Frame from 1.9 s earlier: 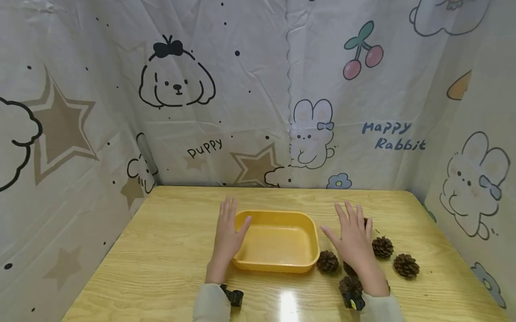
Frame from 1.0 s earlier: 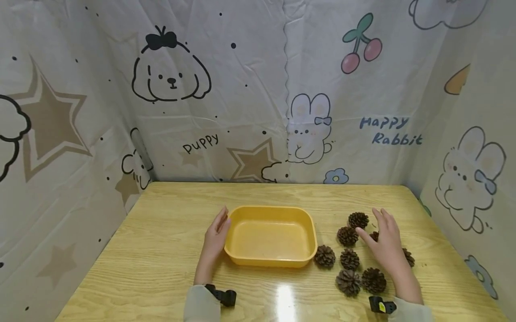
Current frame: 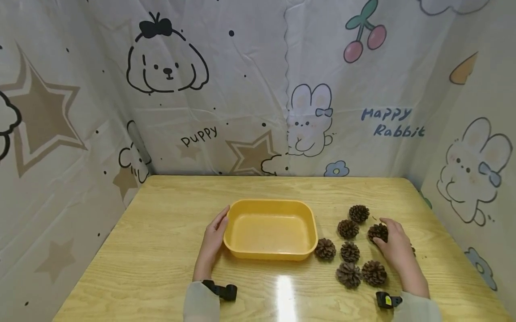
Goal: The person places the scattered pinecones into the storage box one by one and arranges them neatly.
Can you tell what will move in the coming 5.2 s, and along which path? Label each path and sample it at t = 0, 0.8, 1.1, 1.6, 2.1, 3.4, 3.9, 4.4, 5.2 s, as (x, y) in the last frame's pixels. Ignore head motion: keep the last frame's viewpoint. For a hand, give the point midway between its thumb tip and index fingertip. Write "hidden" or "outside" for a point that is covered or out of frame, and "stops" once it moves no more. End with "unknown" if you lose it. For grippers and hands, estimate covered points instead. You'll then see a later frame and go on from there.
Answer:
dark brown pinecone: (378, 233) (379, 234) (379, 233) (380, 229) (374, 224) (332, 216) (313, 215) (299, 215) (282, 215)
right hand: (374, 226) (374, 228) (375, 227) (376, 224) (371, 220) (331, 212) (313, 211) (299, 211) (281, 212)

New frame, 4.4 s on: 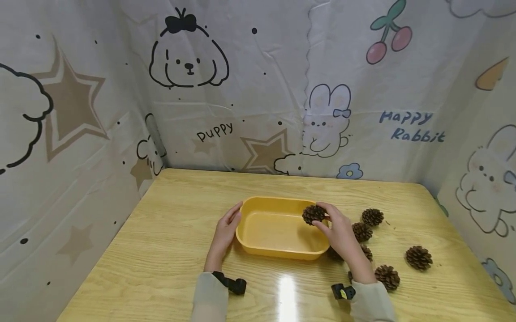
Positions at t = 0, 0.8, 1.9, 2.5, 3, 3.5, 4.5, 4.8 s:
dark brown pinecone: (314, 215) (296, 214) (273, 215) (265, 216) (260, 217) stops
right hand: (312, 211) (295, 210) (272, 211) (263, 212) (259, 213) (257, 212) (258, 211) (264, 211)

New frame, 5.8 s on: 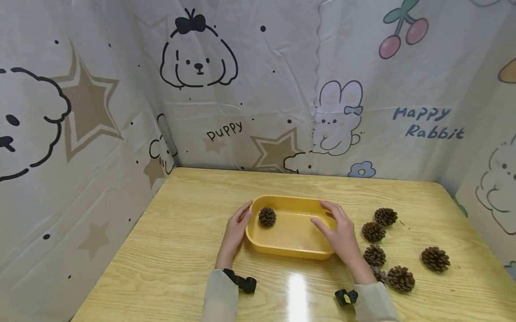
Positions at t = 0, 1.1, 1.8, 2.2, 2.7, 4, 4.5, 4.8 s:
brown pinecone: (348, 251) (348, 251) (349, 250) (351, 247) (356, 240) (342, 225) (323, 220) (316, 217)
right hand: (313, 210) (343, 229) (341, 244) (344, 241) (349, 234) (339, 222) (321, 217) (313, 214)

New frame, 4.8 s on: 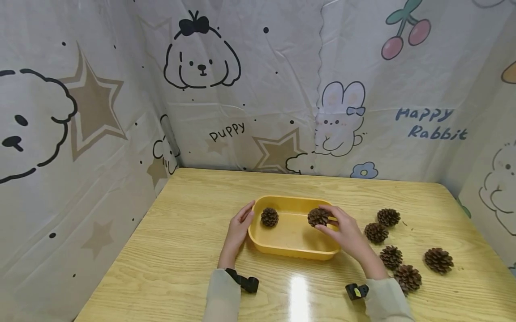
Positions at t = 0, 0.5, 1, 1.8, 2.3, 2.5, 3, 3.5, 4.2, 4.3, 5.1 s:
brown pinecone: (318, 217) (310, 216) (301, 215) (294, 215) (290, 217) (288, 218) stops
right hand: (315, 215) (307, 213) (298, 212) (289, 211) (284, 213) (283, 214) (283, 213) (284, 212) (306, 203) (310, 202) (357, 208)

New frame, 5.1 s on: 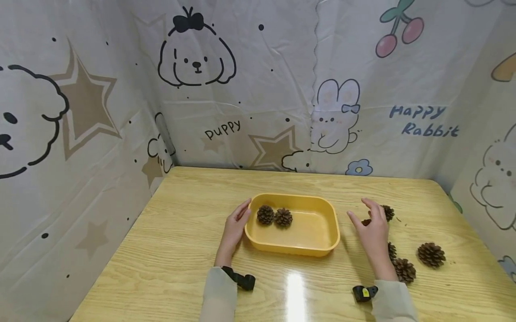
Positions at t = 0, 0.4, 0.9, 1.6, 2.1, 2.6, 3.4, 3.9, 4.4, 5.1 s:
dark brown pinecone: (367, 224) (367, 224) (369, 226) (368, 223) (361, 218) (354, 212) (331, 208) (319, 211) (311, 213) (302, 218)
right hand: (352, 205) (364, 213) (364, 221) (363, 218) (356, 214) (347, 209) (325, 205) (313, 208) (306, 210) (297, 215)

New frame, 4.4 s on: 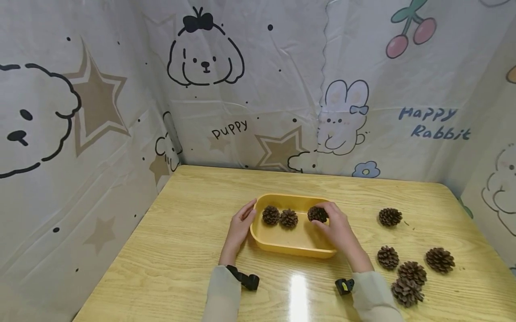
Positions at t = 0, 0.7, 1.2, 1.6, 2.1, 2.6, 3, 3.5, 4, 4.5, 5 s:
dark brown pinecone: (318, 215) (308, 219) stops
right hand: (312, 211) (302, 216) (297, 215) (297, 214) (299, 209) (307, 205) (326, 210) (349, 217) (370, 230) (376, 243) (376, 248)

